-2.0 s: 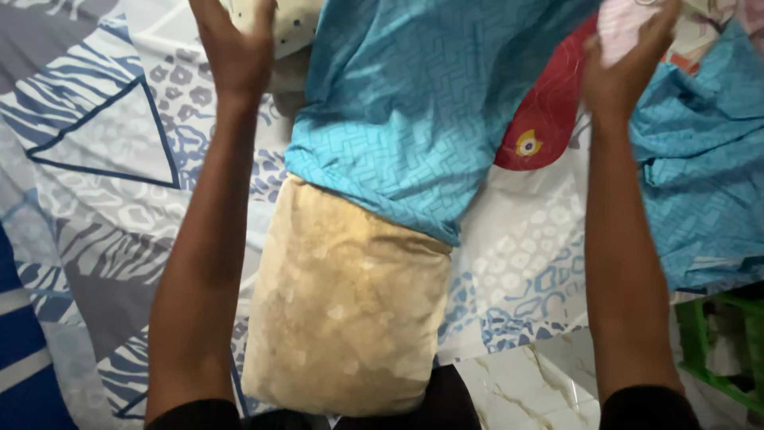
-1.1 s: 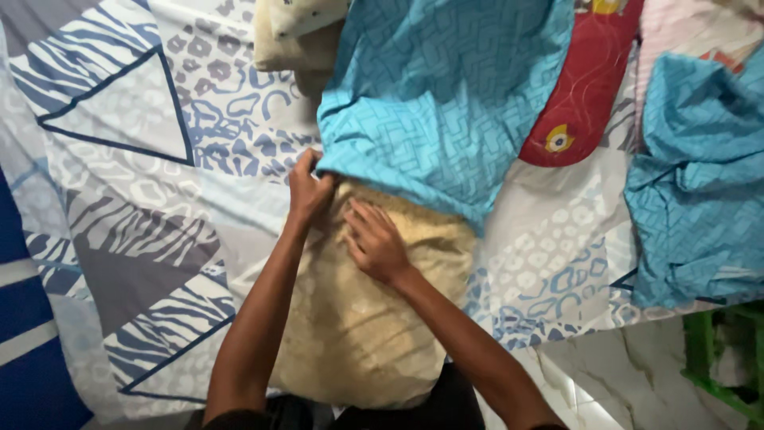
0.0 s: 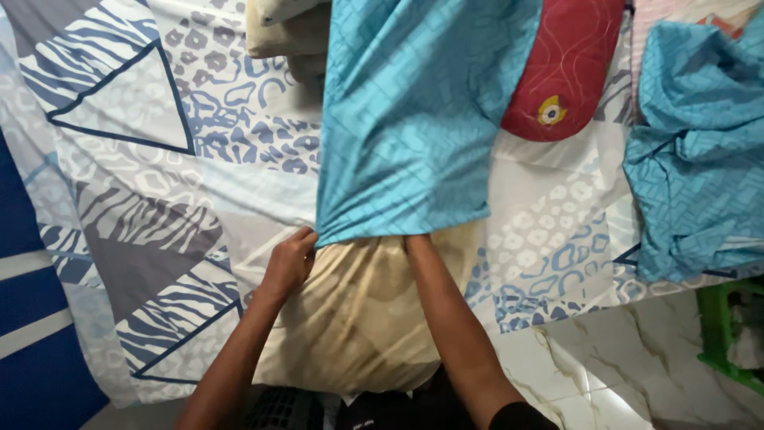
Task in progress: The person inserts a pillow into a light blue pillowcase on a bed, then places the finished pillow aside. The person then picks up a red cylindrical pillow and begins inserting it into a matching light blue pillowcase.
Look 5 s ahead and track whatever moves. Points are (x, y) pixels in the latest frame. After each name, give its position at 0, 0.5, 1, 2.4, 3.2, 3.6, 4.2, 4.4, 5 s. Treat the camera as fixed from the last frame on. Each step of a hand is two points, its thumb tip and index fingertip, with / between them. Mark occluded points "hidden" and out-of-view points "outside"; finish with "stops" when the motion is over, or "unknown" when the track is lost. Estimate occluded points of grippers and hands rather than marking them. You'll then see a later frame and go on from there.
stained beige pillow: (364, 305) (373, 305) (374, 287) (375, 312) (362, 317) (373, 331) (383, 330) (395, 332) (396, 319)
light blue patterned pillowcase: (418, 119) (404, 128) (413, 130) (416, 142) (421, 137) (417, 141) (410, 152) (407, 149) (430, 162)
left hand: (311, 246)/(313, 240) (300, 226)/(296, 225) (454, 277)/(448, 248) (322, 213)/(313, 195) (332, 223)/(331, 215) (345, 278)/(333, 269) (330, 269)/(317, 260) (361, 285)/(352, 272) (469, 271)/(460, 258)
right hand: (384, 189)/(385, 182) (484, 219)/(486, 219) (476, 235)/(473, 226) (421, 273)/(424, 267) (367, 219)/(374, 211) (383, 210)/(386, 200) (453, 257)/(457, 251) (490, 249)/(501, 242) (507, 276)/(498, 262)

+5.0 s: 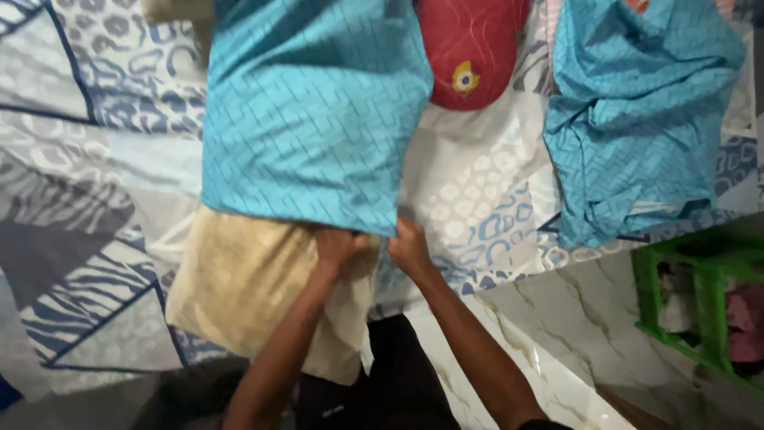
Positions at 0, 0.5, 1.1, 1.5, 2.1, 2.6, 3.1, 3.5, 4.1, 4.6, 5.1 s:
stained beige pillow: (269, 275) (268, 269) (306, 269) (305, 277) (297, 290) (303, 289) (314, 298) (336, 292) (318, 312) (218, 281) (302, 281)
light blue patterned pillowcase: (313, 119) (331, 121) (344, 113) (339, 116) (331, 113) (328, 105) (320, 126) (324, 126) (310, 101) (352, 68) (412, 120)
left hand: (365, 230)/(358, 218) (378, 197)/(377, 179) (352, 249)/(363, 231) (244, 195)/(239, 180) (260, 211)/(259, 204) (249, 244)/(248, 234) (243, 265)/(240, 261) (250, 265)/(245, 253) (220, 263)/(226, 263) (334, 315)/(332, 298) (346, 226)/(344, 222)
right hand: (394, 228)/(384, 215) (387, 242)/(381, 232) (441, 212)/(438, 209) (322, 258)/(326, 241) (284, 235)/(309, 209) (330, 209)/(336, 199) (324, 230)/(326, 221) (432, 203)/(438, 190) (397, 241)/(401, 226) (330, 253)/(325, 233) (415, 252)/(445, 236)

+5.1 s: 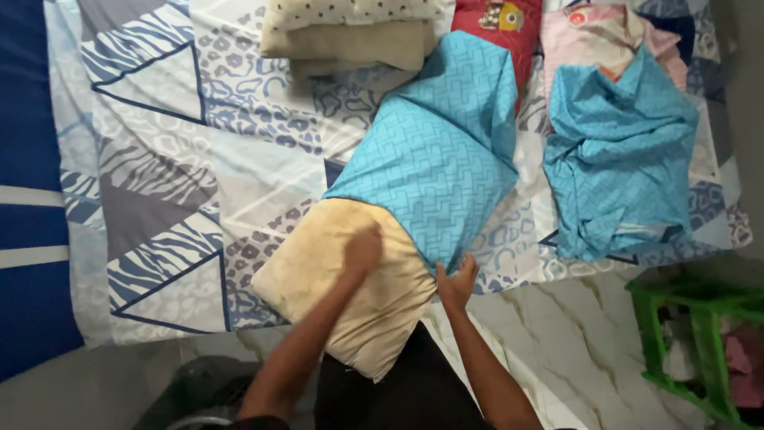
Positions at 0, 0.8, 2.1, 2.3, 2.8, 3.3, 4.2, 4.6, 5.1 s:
stained beige pillow: (340, 281) (373, 298) (350, 359) (358, 353) (345, 362) (344, 386) (333, 382) (335, 371) (329, 374)
light blue patterned pillowcase: (436, 161) (450, 169) (338, 211) (327, 209) (307, 199) (310, 211) (327, 223) (305, 227) (302, 229)
left hand: (380, 239)/(378, 237) (364, 212)/(366, 207) (248, 306)/(254, 306) (239, 309)/(250, 301) (305, 260)/(301, 243) (355, 304)/(362, 289) (311, 227)/(272, 194) (264, 268)/(261, 272) (245, 292)/(244, 285)
right hand: (434, 265)/(459, 253) (458, 265)/(458, 245) (440, 263)/(438, 250) (444, 238)/(435, 236) (386, 293)/(387, 273) (351, 239)/(360, 204) (310, 280)/(310, 248) (379, 251)/(392, 237) (384, 275)/(388, 275)

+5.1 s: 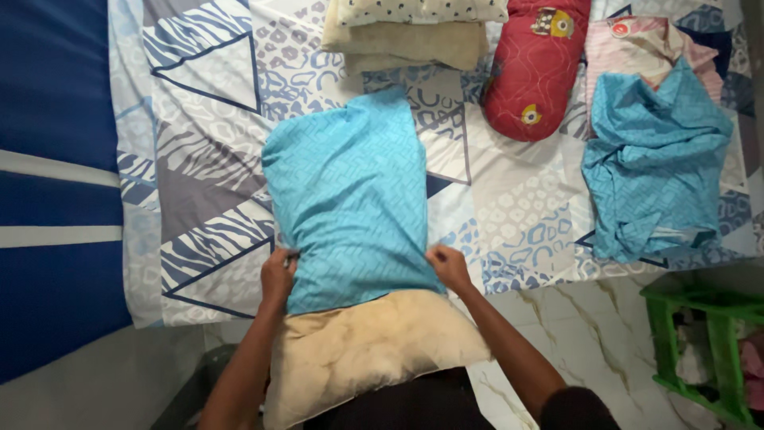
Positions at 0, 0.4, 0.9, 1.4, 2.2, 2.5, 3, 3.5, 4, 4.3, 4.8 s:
stained beige pillow: (372, 340) (373, 340) (382, 325) (388, 230) (395, 232) (381, 241) (401, 241) (386, 240) (391, 256) (392, 251) (390, 241)
light blue patterned pillowcase: (352, 203) (356, 205) (352, 189) (331, 121) (325, 125) (327, 134) (327, 143) (324, 142) (332, 164) (326, 158) (325, 156)
left hand: (295, 258)/(293, 252) (296, 272)/(290, 270) (325, 228)/(296, 220) (312, 164)/(280, 157) (404, 177)/(404, 159) (416, 191)/(417, 185) (407, 192)/(402, 185) (269, 185)/(265, 186) (288, 219)/(286, 218) (280, 207)/(271, 206) (286, 193)/(273, 193)
right hand: (428, 252)/(430, 253) (425, 260)/(428, 259) (414, 241)/(411, 221) (412, 169)/(416, 138) (410, 190)/(409, 181) (414, 178)/(419, 166) (394, 141)/(400, 122) (386, 124)/(387, 124) (403, 162)/(406, 157) (381, 127)/(382, 121) (374, 150)/(377, 135)

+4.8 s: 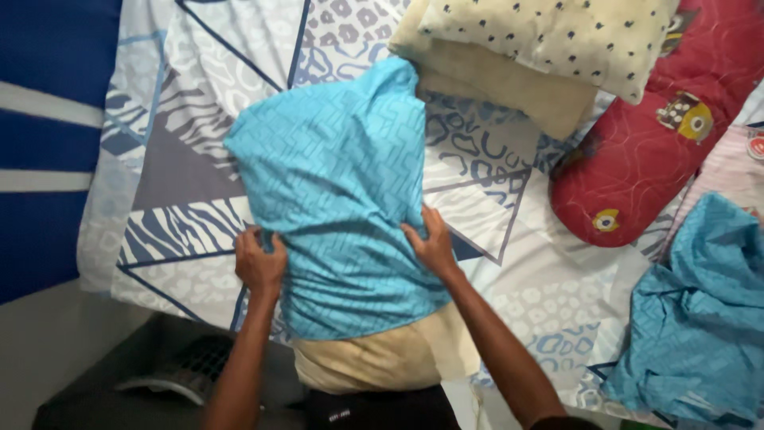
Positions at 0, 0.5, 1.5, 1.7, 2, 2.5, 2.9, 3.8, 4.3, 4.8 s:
stained beige pillow: (382, 356) (383, 358) (389, 356) (389, 352) (390, 353) (382, 354) (386, 355) (390, 367) (397, 385) (402, 375)
light blue patterned pillowcase: (344, 209) (338, 200) (366, 225) (360, 227) (355, 205) (366, 207) (357, 219) (370, 230) (390, 238) (389, 211)
left hand: (281, 237)/(266, 232) (401, 186)/(401, 185) (406, 154)/(402, 135) (415, 149)/(415, 143) (403, 190)/(401, 169) (274, 195)/(275, 194) (276, 251)/(278, 249) (294, 270)/(294, 267) (308, 298)/(305, 288) (314, 337)/(316, 313)
right hand: (405, 228)/(417, 207) (430, 219)/(429, 222) (419, 224)/(421, 226) (423, 233)/(422, 227) (460, 191)/(457, 201) (449, 186)/(451, 181) (437, 183)/(440, 187) (473, 228)/(473, 233) (489, 276)/(487, 288) (491, 301)/(487, 290)

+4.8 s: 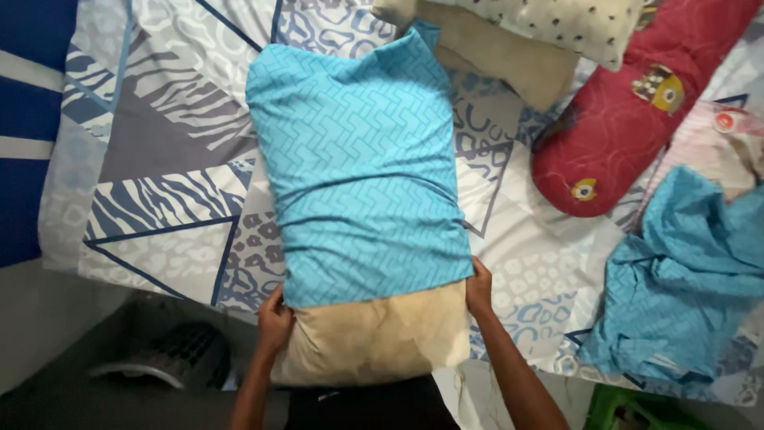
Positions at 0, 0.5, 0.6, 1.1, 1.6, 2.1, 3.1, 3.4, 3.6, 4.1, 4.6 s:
stained beige pillow: (376, 338) (406, 239) (425, 194) outside outside outside outside outside outside outside (428, 148)
light blue patterned pillowcase: (364, 179) (385, 75) (397, 31) outside outside outside outside outside outside outside (428, 1)
left hand: (288, 303)/(290, 279) (269, 168)/(276, 140) (284, 122)/(299, 96) outside outside outside unknown
right hand: (461, 266)/(458, 256) (533, 189)/(521, 185) (554, 159)/(539, 152) outside outside outside outside outside outside unknown

